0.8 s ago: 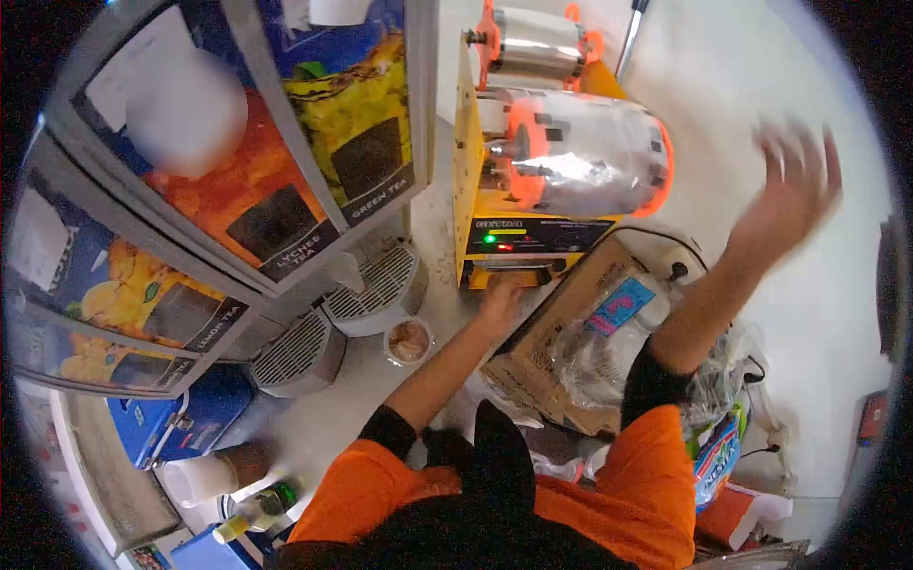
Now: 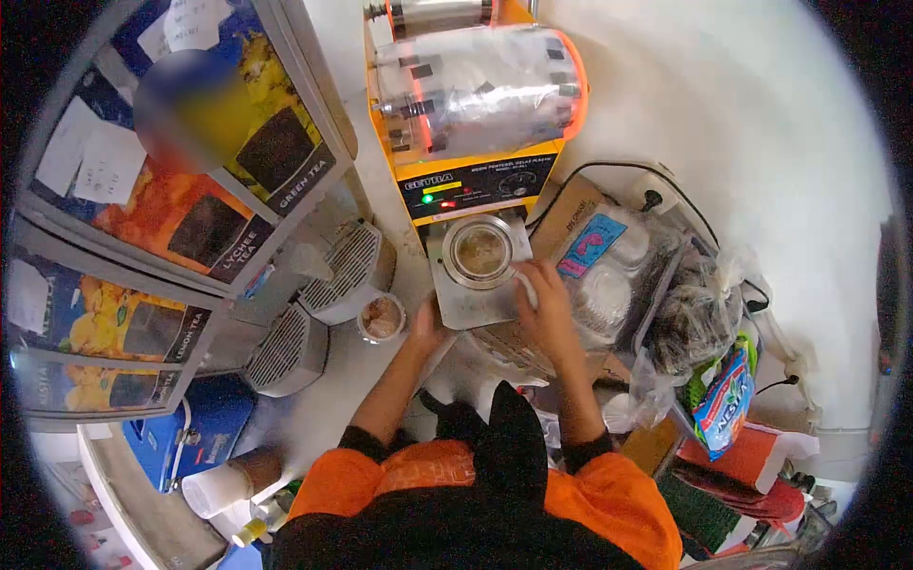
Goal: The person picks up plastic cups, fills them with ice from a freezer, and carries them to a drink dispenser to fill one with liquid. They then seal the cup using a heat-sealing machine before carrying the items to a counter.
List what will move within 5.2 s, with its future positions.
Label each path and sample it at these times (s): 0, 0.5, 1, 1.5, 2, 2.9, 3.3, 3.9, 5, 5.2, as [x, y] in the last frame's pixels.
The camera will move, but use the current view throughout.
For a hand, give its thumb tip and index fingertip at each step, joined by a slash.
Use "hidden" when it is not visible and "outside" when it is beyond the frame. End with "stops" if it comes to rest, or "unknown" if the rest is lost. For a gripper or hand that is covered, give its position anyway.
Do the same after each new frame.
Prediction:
plastic cup of yellow-green tea: [481, 251] [476, 244] [507, 312] [481, 363] [316, 444] hidden hidden hidden hidden hidden
plastic cup of brown tea: [381, 318] [381, 318] [381, 318] [364, 378] [348, 446] outside outside hidden hidden hidden
metal sliding tray of the cup sealer: [482, 274] [466, 279] [477, 257] [462, 234] [462, 234] hidden hidden hidden hidden hidden
left hand: [441, 286]/[459, 281] [445, 278]/[464, 271] [453, 290]/[468, 278] [403, 322]/[377, 292] [369, 458]/[327, 425] unknown
right hand: [521, 285]/[519, 268] [461, 262]/[483, 225] [481, 323]/[520, 294] [456, 388]/[508, 340] [339, 478]/[318, 392] unknown

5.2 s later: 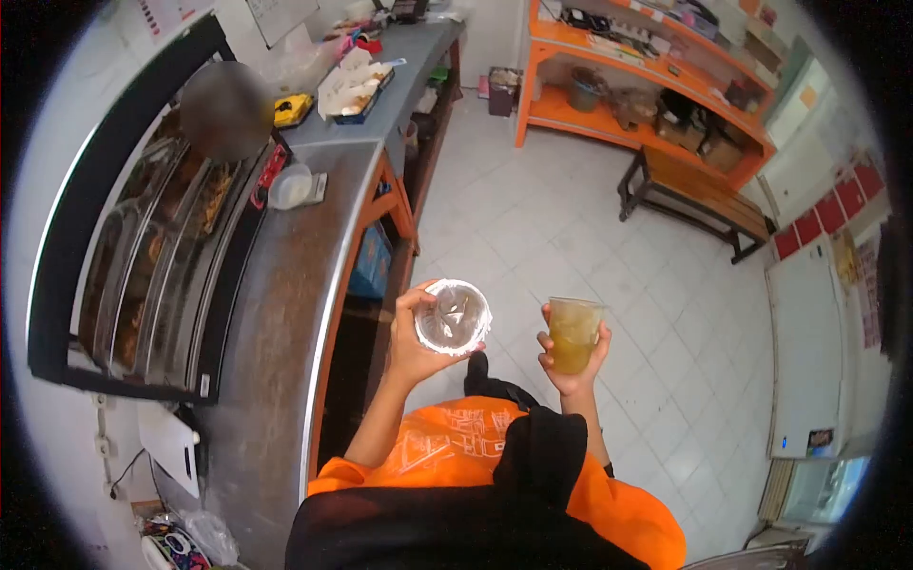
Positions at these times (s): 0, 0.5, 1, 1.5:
plastic cup of yellow-green tea: [573, 335] [464, 51] [444, 18] [402, 19]
plastic cup of brown tea: [452, 318] [435, 79] hidden hidden
left hand: [480, 349]/[433, 298] [460, 90]/[423, 62] [459, 36]/[436, 27] [412, 30]/[395, 28]
right hand: [606, 322]/[562, 303] [473, 51]/[466, 40] [444, 18]/[441, 13] [405, 22]/[396, 16]

